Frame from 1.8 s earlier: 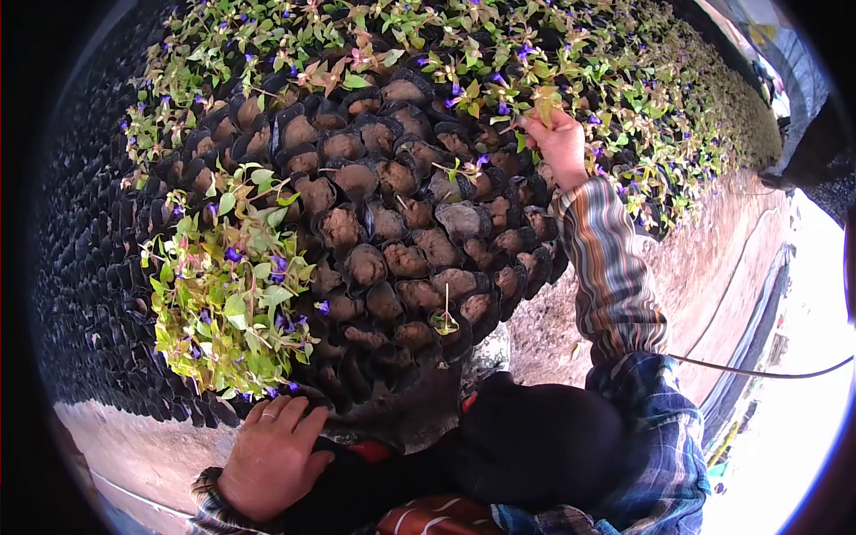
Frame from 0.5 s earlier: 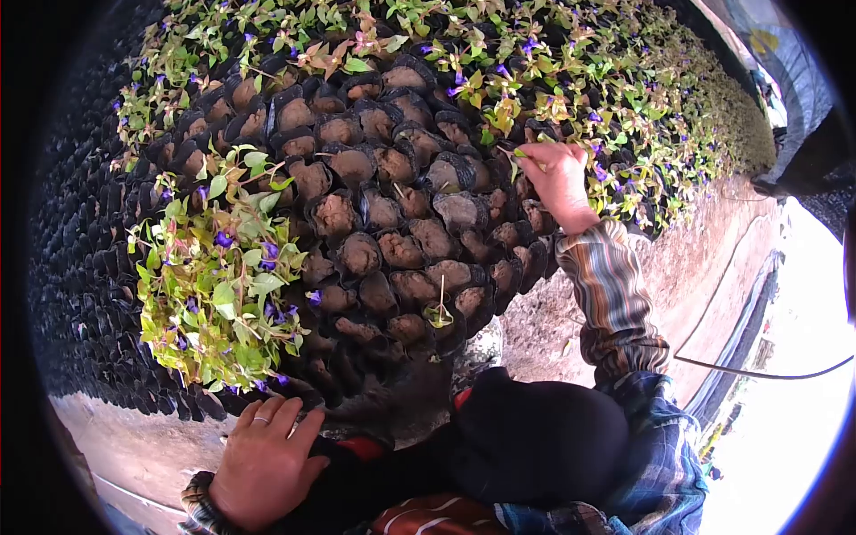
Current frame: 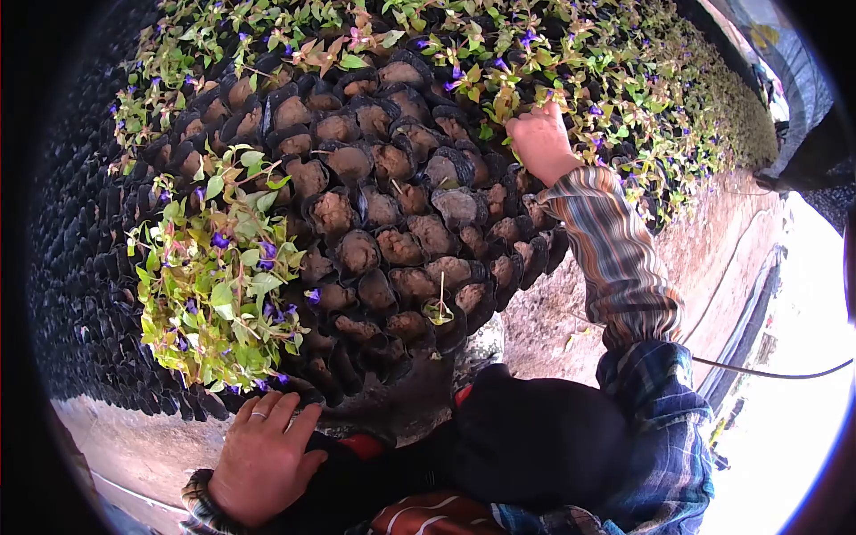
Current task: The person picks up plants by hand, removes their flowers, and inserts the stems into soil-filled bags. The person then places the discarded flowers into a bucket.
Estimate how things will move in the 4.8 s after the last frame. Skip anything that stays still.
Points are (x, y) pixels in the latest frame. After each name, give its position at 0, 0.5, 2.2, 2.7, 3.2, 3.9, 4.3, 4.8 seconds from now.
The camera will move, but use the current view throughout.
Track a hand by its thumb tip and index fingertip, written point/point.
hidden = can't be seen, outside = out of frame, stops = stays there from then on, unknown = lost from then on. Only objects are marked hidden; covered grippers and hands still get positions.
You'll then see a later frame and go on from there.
thin reddish cutting with narrow leaf: hidden hidden hidden hidden hidden (397, 416) (558, 269) (596, 210)
right hand: (518, 140)/(520, 138) (384, 138)/(381, 131) (564, 210)/(582, 198) (273, 225)/(251, 225) (280, 307)/(277, 292) (401, 421)/(398, 411) (560, 270)/(563, 267) (586, 226)/(585, 226)

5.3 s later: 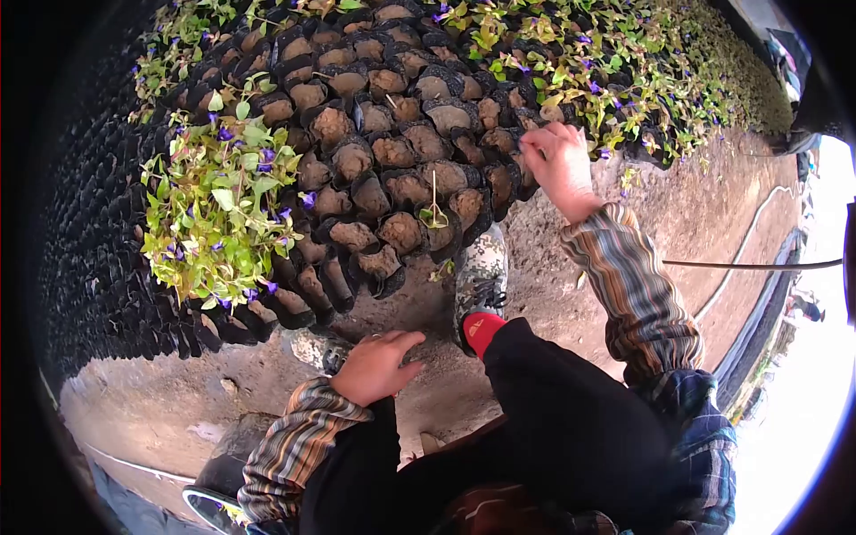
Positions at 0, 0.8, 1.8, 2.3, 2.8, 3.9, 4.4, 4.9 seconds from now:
cutting with long pale stem: (433, 211) (406, 244) (586, 149) (583, 144) stops
cutting with broad green leaf: hidden hidden hidden hidden hidden (321, 184) (340, 196) (388, 202)
left hand: (420, 369)/(420, 338) (368, 260)/(373, 246) (414, 306)/(406, 268) (406, 314)/(403, 285) (361, 275)/(361, 258) (282, 196)/(279, 188) (314, 214)/(311, 205) (359, 216)/(360, 209)
right hand: (524, 147)/(529, 141) (406, 254)/(399, 250) (583, 164)/(589, 157) (585, 159)/(590, 152) (581, 161)/(588, 147) (366, 236)/(362, 225) (368, 207)/(362, 177) (402, 217)/(400, 207)

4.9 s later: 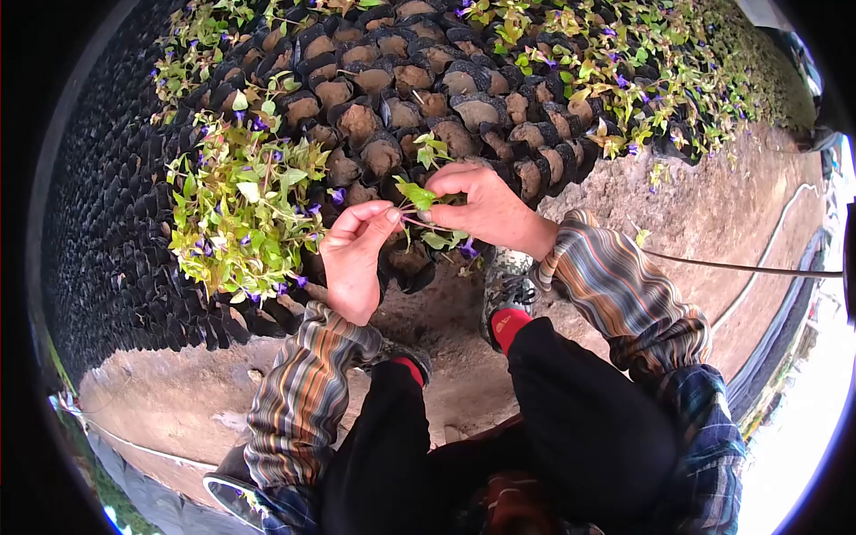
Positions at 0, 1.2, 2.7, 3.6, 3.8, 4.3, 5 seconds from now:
cutting with broad green leaf: (417, 199) (595, 105) hidden hidden hidden hidden hidden
slender green cutting: (439, 238) (447, 239) (589, 143) (581, 140) hidden hidden hidden
small cutting with purple flower: hidden (444, 226) (444, 226) (444, 226) (444, 226) (435, 223) (586, 110)
left hand: (388, 213)/(389, 206) (409, 233)/(410, 217) (450, 268)/(449, 241) (439, 280)/(441, 255) (439, 280)/(441, 256) (396, 261)/(399, 245) (401, 265)/(404, 249)
right hand: (431, 213)/(430, 204) (595, 116)/(603, 112) (602, 156)/(603, 152) (594, 148)/(594, 148) (588, 150)/(585, 151) (450, 243)/(458, 233) (573, 125)/(575, 121)

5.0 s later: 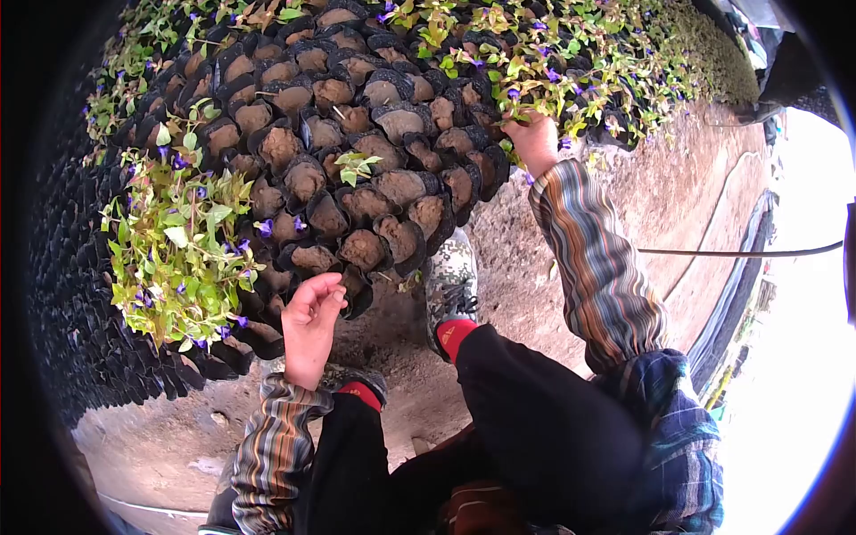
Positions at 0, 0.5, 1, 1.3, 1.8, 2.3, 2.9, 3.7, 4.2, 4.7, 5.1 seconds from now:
small pale-leaved sprig: (356, 167) (356, 167) (352, 165) (422, 97) (484, 79) (478, 79) hidden hidden hidden hidden hidden
branching light green cutting: hidden hidden hidden hidden hidden hidden hidden (276, 245) (371, 216) (515, 185) (499, 177)
olive-leaved cutting: hidden hidden hidden hidden hidden hidden hidden hidden (356, 273) (353, 251) (338, 257)
left hand: (337, 294)/(338, 277) (345, 298)/(344, 280) (353, 302)/(353, 287) (349, 304)/(349, 289) (347, 301)/(347, 286) (350, 302)/(350, 287) (244, 212)/(246, 190) (236, 242)/(249, 224) (323, 256)/(323, 227) (346, 276)/(353, 258) (316, 257)/(306, 239)
right hand: (502, 124)/(505, 120) (495, 134)/(509, 119) (362, 173)/(372, 165) (426, 106)/(431, 107) (481, 87)/(484, 81) (476, 97)/(484, 88) (371, 161)/(365, 144) (301, 251)/(289, 236) (381, 205)/(366, 203) (516, 192)/(514, 185) (504, 173)/(501, 172)

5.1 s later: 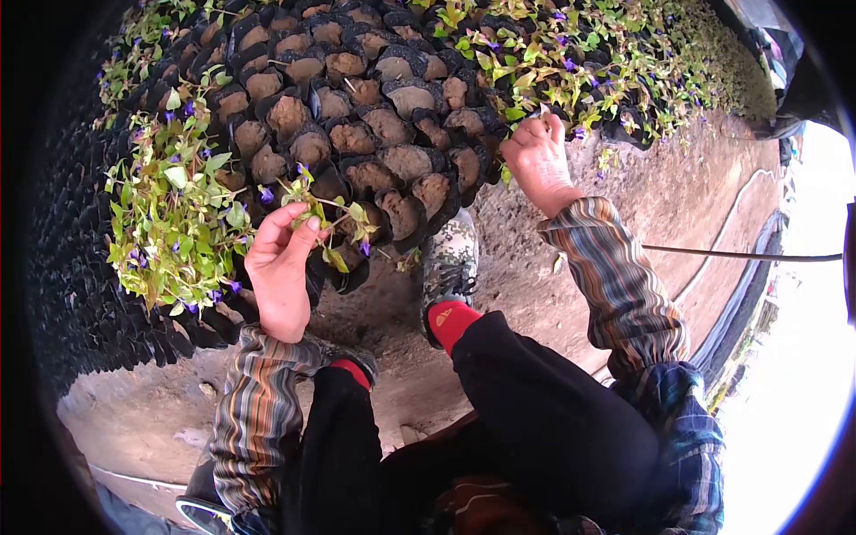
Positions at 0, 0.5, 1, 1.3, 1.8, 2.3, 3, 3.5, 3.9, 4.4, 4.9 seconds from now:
pale-leaved sprig with purple flower: (298, 187) (298, 187) (298, 187) (298, 187) (298, 187) (298, 187) (298, 187) (298, 187) (298, 187) (289, 207) (340, 199)
olive-leaved cutting: (334, 225) (343, 227) (354, 217) (474, 134) (475, 109) hidden hidden hidden hidden hidden hidden
small cutting with purple flower: hidden hidden hidden hidden (344, 215) (344, 215) (459, 95) (454, 98) hidden hidden hidden
left hand: (312, 222)/(304, 204) (318, 225)/(320, 210) (316, 228)/(342, 214) (343, 231)/(342, 205) (343, 248)/(345, 223) (351, 266)/(353, 249) (352, 279)/(355, 263) (348, 279)/(351, 264) (347, 282)/(351, 266) (363, 293)/(367, 278) (303, 251)/(290, 226)
right hand: (513, 157)/(511, 155) (382, 212)/(378, 196) (363, 238)/(371, 224) (470, 146)/(469, 139) (483, 120)/(487, 113) (357, 167)/(367, 162) (478, 92)/(479, 88) (461, 86)/(462, 85) (459, 92)/(461, 91) (313, 219)/(292, 216) (320, 164)/(314, 159)

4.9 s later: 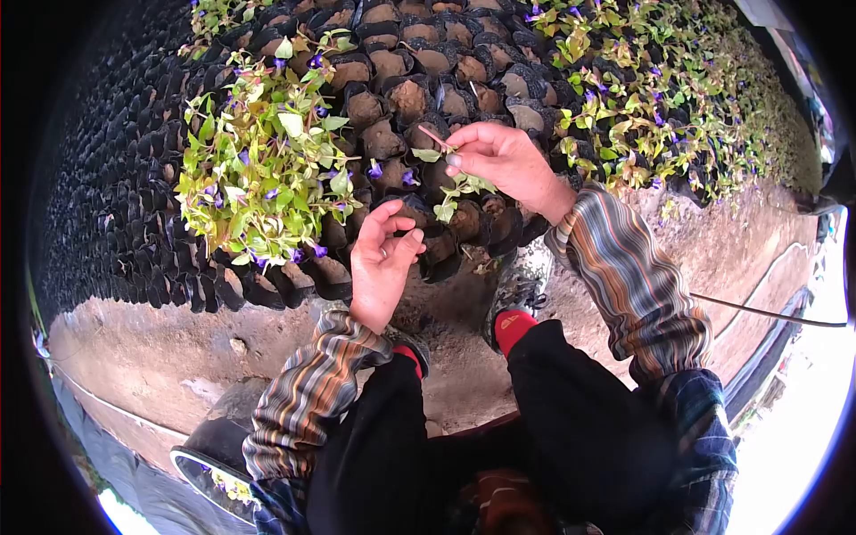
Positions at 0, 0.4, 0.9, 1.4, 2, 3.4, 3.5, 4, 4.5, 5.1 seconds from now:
pale-leaved sprig with purple flower: (457, 194) (457, 186) (457, 186) (447, 202) (547, 58) hidden hidden hidden hidden hidden
cutting with thick pink stem: (435, 144) (573, 88) hidden hidden hidden hidden hidden hidden hidden hidden
broad-leaved sprig with purple flower: hidden hidden hidden hidden hidden (418, 136) (429, 109) outside outside outside
long flowering sprig: hidden hidden hidden hidden hidden (368, 127) (368, 127) (368, 127) (368, 127) (352, 140)
left hand: (415, 233)/(403, 206) (426, 252)/(427, 233) (427, 249)/(428, 229) (411, 243)/(413, 225) (415, 245)/(417, 229) (404, 232)/(410, 215) (405, 230)/(411, 213) (407, 222)/(411, 208) (398, 217)/(402, 204) (406, 224)/(412, 207)
right hand: (453, 157)/(444, 150) (580, 89)/(582, 86) (559, 95)/(557, 93) (457, 206)/(443, 186) (560, 48)/(562, 51) (459, 170)/(462, 169) (472, 147)/(467, 150) outside (483, 5)/(497, 6) (354, 147)/(357, 138)

